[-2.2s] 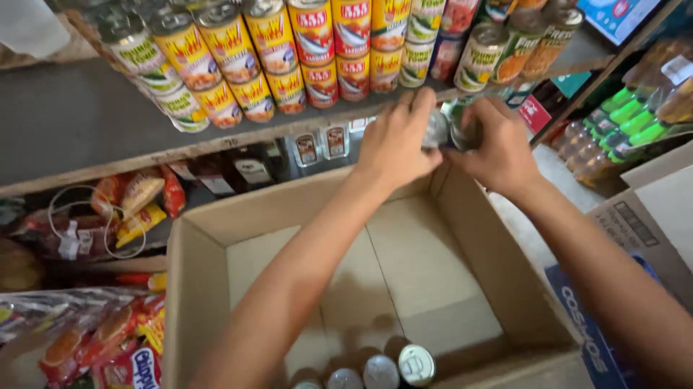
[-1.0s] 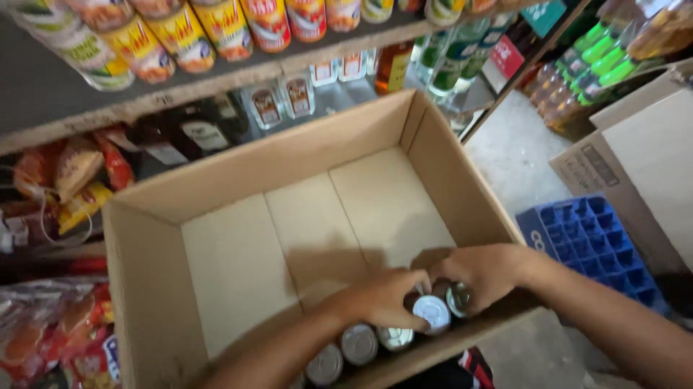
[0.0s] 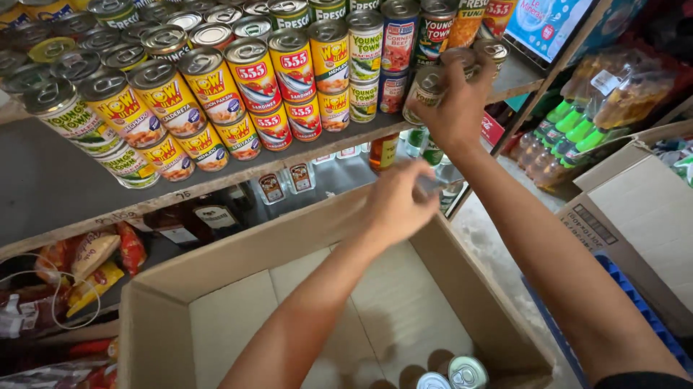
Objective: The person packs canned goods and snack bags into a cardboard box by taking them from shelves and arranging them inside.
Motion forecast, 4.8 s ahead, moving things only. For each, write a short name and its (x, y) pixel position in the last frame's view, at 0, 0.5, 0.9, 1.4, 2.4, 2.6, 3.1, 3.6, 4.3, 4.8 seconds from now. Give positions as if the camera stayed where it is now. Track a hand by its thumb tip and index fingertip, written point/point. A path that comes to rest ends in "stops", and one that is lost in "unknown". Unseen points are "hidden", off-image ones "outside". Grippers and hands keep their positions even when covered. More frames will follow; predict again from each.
green-white Young's Town can: (424, 93) (437, 110) (432, 143) (406, 331) (442, 370) (437, 354) stops
Fresca tuna can: (458, 67) (453, 83) (443, 113) (450, 308) (487, 359) (474, 351) stops
Fresca tuna can: (491, 59) (491, 59) (491, 59) (491, 59) (491, 59) (491, 59) (483, 85) (414, 213) (414, 374) (411, 360)
left hand: (435, 194)/(428, 174) (424, 136)/(433, 90) (425, 158)/(426, 121) (410, 352)/(406, 312) (421, 376)/(437, 336) (425, 373)/(440, 339) (413, 351)/(422, 325) (316, 341)/(323, 307) (244, 308)/(222, 274) (243, 305)/(225, 276)
right hand: (411, 105)/(444, 64) (424, 131)/(457, 70) (445, 124)/(440, 88) (454, 326)/(430, 286) (499, 362)/(446, 320) (494, 312)/(455, 267) (473, 103)/(500, 60) (424, 229)/(419, 185) outside/(394, 382) (383, 388)/(358, 353)

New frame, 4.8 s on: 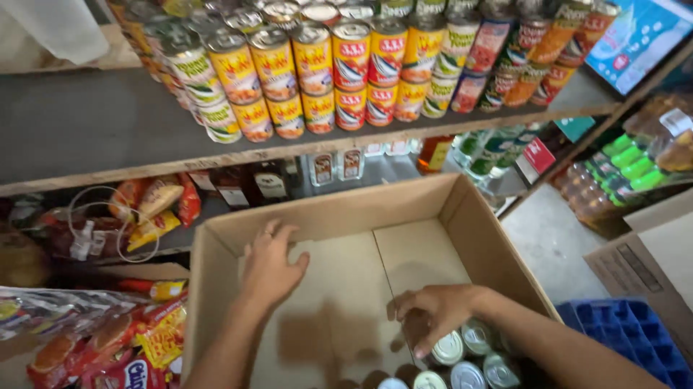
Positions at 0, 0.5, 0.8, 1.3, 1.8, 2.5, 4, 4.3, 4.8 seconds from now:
red-yellow 555 sardines can: (588, 32) (588, 32) (588, 32) (595, 20) (677, 25) (449, 255) (422, 363) stops
red-yellow 555 sardines can: (553, 83) (553, 83) (553, 83) (568, 68) (623, 68) (407, 284) (393, 372) (392, 366) (392, 366)
left hand: (306, 258)/(294, 229) (312, 263)/(305, 245) (336, 262)/(332, 242) (497, 176)/(497, 156) (511, 157)/(508, 134) (411, 304)/(402, 258) outside/(400, 351) (409, 362)/(412, 331) (490, 271)/(488, 231)
right hand: (425, 358)/(401, 325) (424, 273)/(417, 245) (553, 121)/(578, 102) (561, 62)/(599, 21) (619, 75)/(653, 41) (447, 276)/(436, 225) (429, 385)/(403, 349) (438, 344)/(417, 306) (559, 88)/(590, 68)

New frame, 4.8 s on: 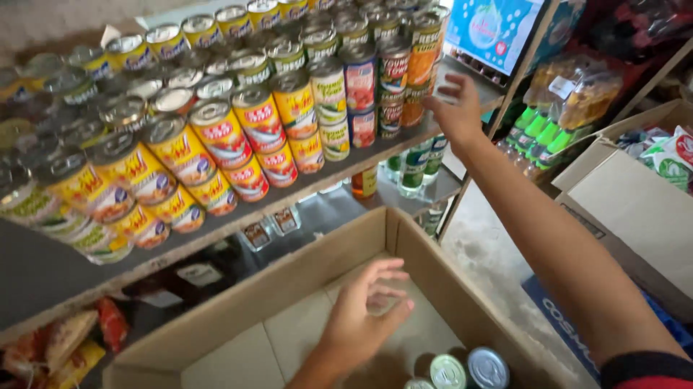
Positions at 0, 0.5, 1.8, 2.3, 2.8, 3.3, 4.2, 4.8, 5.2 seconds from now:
orange-green Fresca tuna can: (423, 51) (441, 40) outside outside outside stops
orange-green Fresca tuna can: (414, 105) (425, 97) outside outside outside stops
dark green Young's Town can: (392, 65) (392, 65) hidden hidden hidden hidden (397, 67) (353, 193) outside
dark green Young's Town can: (389, 115) (389, 115) hidden hidden hidden hidden (392, 115) (354, 260) outside
left hand: (409, 308)/(398, 265) (364, 300)/(360, 275) outside outside outside outside (384, 259)/(364, 216) (351, 333)/(305, 263) outside
right hand: (424, 101)/(444, 77) (423, 80)/(434, 50) outside outside outside outside (383, 103)/(401, 70) (356, 263)/(348, 207) outside/(228, 380)

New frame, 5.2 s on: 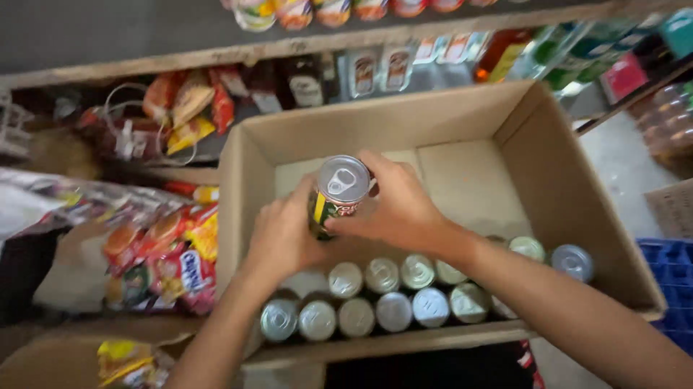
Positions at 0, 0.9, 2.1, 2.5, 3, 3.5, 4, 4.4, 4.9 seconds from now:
dark green Young's Town can: (342, 186) (321, 238) (306, 284) (295, 286) hidden hidden hidden hidden hidden
dark green Young's Town can: (325, 219) (299, 265) hidden hidden hidden hidden hidden hidden hidden
blue and red can: outside outside outside outside outside outside outside (527, 155) (566, 199)
blue and red can: outside outside outside outside outside outside outside (512, 189) (526, 211)
left hand: (345, 239)/(324, 181) (283, 284)/(292, 245) (279, 286)/(282, 276) (275, 295)/(278, 275) (302, 261)/(314, 247) (375, 206)/(379, 176) (381, 204)/(388, 182) (509, 215)/(494, 172) (505, 233)/(514, 181)
right hand: (334, 227)/(343, 172) (320, 263)/(313, 223) (322, 299)/(307, 268) (314, 304)/(308, 270) (393, 147)/(388, 131) outside outside (505, 206)/(506, 166) (543, 231)/(534, 189)

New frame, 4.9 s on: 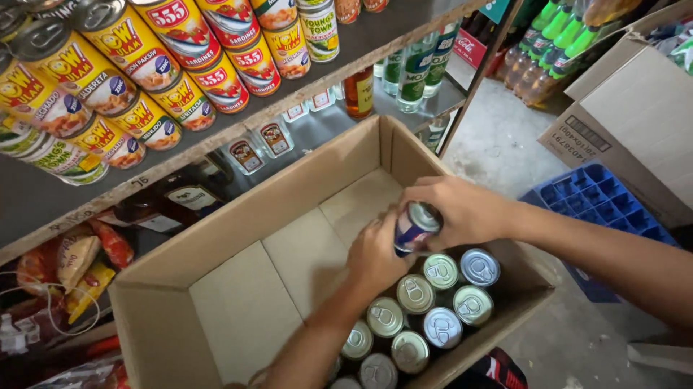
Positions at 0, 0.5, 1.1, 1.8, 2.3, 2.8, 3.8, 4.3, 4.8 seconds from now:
blue and red can: (417, 226) (450, 246) (448, 238) stops
blue and red can: (398, 244) (414, 248) stops
green-white Young's Town can: outside outside outside outside (334, 220) (345, 258) (380, 271) stops
green-white Young's Town can: (321, 33) (321, 33) (321, 33) (343, 33) (344, 266) (336, 286) (356, 283) stops
left hand: (414, 254)/(398, 206) (411, 265)/(410, 238) (403, 254)/(405, 236) (348, 277)/(355, 248) (356, 284)/(312, 227) (357, 293)/(329, 242) (355, 294)/(349, 262) (345, 294)/(354, 275) (346, 295)/(356, 270)
right hand: (431, 246)/(407, 214) (464, 246)/(451, 241) (384, 107)/(380, 66) (328, 14)/outside (348, 264)/(330, 214) (343, 294)/(333, 251) (381, 285)/(362, 270) (372, 270)/(367, 268) (376, 261)/(376, 261)

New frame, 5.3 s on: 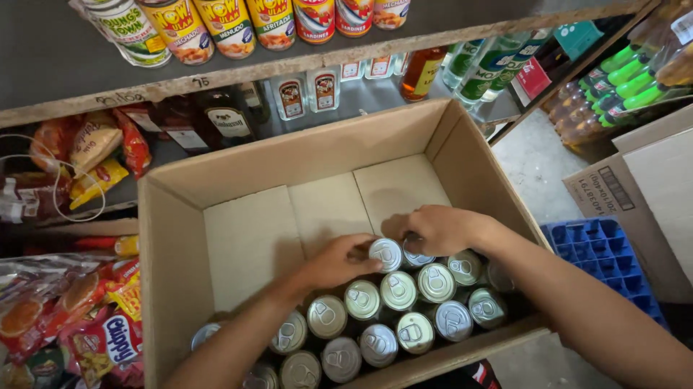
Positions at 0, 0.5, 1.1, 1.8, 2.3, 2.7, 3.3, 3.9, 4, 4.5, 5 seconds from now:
green-white Young's Town can: (384, 255) (378, 261) (379, 260) (375, 265) (377, 263) (377, 277) (363, 283) stops
yellow Wow Ulam can: outside outside outside outside outside outside outside (349, 199) (352, 200) (341, 248) (351, 258)
yellow Wow Ulam can: (391, 13) (391, 13) (391, 13) (391, 13) (391, 13) (391, 13) outside (342, 233) (334, 236) (324, 254) (332, 263)
left hand: (380, 267)/(386, 249) (377, 274)/(380, 250) (375, 274)/(380, 250) (372, 276)/(383, 258) (374, 278)/(374, 256) (374, 290)/(368, 262) (356, 258)/(346, 223) (346, 257)/(330, 196) (331, 263)/(328, 206) (318, 267)/(312, 246) (329, 292)/(328, 250)
right hand: (409, 250)/(398, 246) (405, 239)/(403, 236) (401, 231)/(416, 230) (397, 248)/(411, 251) (395, 232)/(388, 209) outside outside (338, 236)/(342, 188) (340, 231)/(353, 177) (340, 274)/(333, 239) (356, 285)/(341, 256)

